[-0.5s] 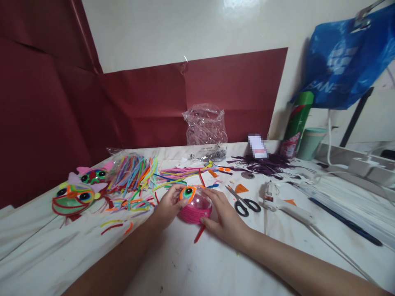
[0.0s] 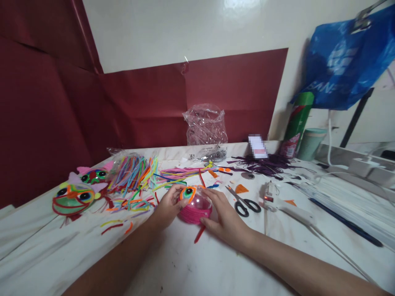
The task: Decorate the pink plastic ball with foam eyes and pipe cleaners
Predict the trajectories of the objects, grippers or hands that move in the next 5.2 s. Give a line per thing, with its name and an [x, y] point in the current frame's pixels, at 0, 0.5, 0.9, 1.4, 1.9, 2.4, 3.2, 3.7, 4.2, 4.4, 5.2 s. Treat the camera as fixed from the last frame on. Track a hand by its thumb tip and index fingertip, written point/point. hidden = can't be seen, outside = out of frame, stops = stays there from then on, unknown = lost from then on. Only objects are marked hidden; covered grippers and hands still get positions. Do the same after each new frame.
left hand: [189, 199]/[187, 189] [189, 199]/[187, 189] [188, 199]/[187, 189] [189, 199]/[187, 189] [189, 199]/[187, 189] [189, 197]/[186, 188] [185, 192]/[182, 186] [184, 192]/[182, 186] [185, 192]/[183, 187] [185, 192]/[183, 187] [190, 201]/[188, 185]

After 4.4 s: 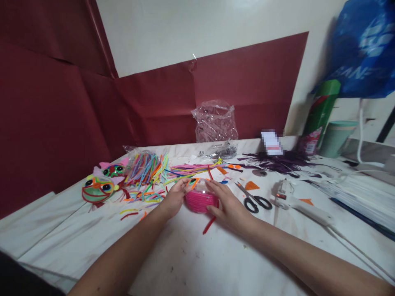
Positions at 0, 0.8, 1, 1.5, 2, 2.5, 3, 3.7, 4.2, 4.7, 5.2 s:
left hand: [193, 186]/[192, 181] [198, 193]/[197, 180] [192, 185]/[195, 181] [193, 188]/[194, 182] [200, 196]/[199, 185] [201, 198]/[199, 185] [196, 190]/[199, 186] [201, 200]/[201, 187] [202, 200]/[200, 188] [202, 201]/[200, 186] [201, 199]/[200, 183]
right hand: [211, 206]/[203, 182] [212, 206]/[206, 183] [211, 206]/[205, 184] [212, 208]/[205, 185] [211, 217]/[200, 193] [210, 216]/[201, 190] [210, 211]/[201, 194] [210, 210]/[204, 196] [210, 211]/[203, 197] stops

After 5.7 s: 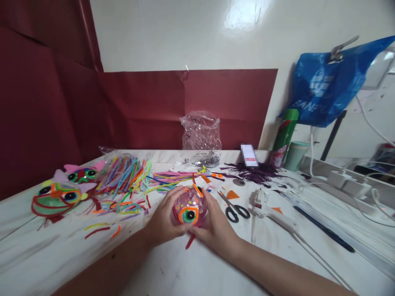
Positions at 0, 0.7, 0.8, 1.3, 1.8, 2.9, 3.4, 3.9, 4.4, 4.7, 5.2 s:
left hand: [188, 222]/[186, 190] [184, 224]/[181, 190] [184, 224]/[182, 189] [186, 229]/[184, 192] [187, 231]/[188, 195] [190, 218]/[187, 193] [171, 193]/[174, 200] [178, 203]/[180, 213] [184, 208]/[185, 217] [159, 185]/[160, 192] [182, 207]/[184, 216]
right hand: [191, 226]/[202, 189] [191, 226]/[204, 186] [191, 226]/[203, 186] [191, 223]/[199, 189] [189, 226]/[199, 191] [190, 217]/[205, 190] [191, 216]/[205, 188] [190, 221]/[202, 189] stops

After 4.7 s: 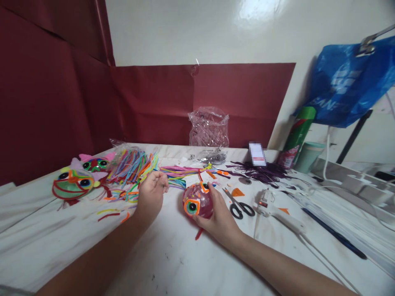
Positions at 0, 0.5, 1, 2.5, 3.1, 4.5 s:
left hand: [167, 177]/[168, 184] [188, 199]/[189, 208] [181, 191]/[183, 193] [192, 203]/[195, 213] [195, 206]/[197, 215] [188, 202]/[194, 207]
right hand: [196, 214]/[206, 184] [195, 214]/[206, 184] [194, 218]/[202, 185] stops

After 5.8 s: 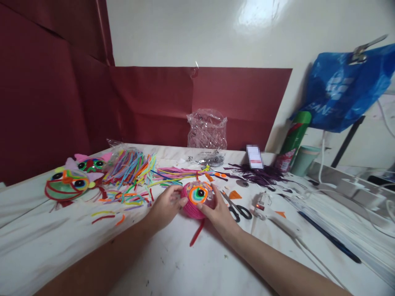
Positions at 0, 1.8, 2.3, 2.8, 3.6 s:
pink plastic ball with foam eyes: [197, 201] [206, 190] [196, 201] [195, 203] [187, 200]
left hand: [187, 198]/[185, 190] [180, 191]/[176, 186] [195, 207]/[188, 188] [190, 198]/[189, 189] [181, 193]/[180, 182]
right hand: [197, 202]/[209, 182] [210, 191]/[215, 178] [194, 207]/[210, 184] [198, 202]/[204, 186] [200, 207]/[203, 189]

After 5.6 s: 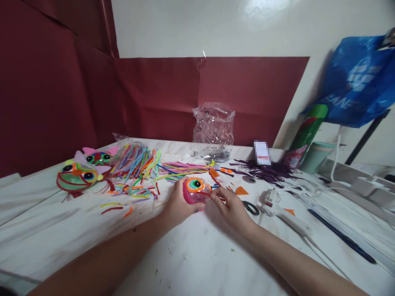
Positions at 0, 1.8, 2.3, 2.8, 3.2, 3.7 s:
long red pipe cleaner: [214, 183] [216, 207] stops
white hot glue gun: [278, 210] [283, 202] [263, 209] [240, 218] [219, 225] [219, 226]
right hand: [213, 195]/[213, 200] [284, 212]/[282, 212] unknown

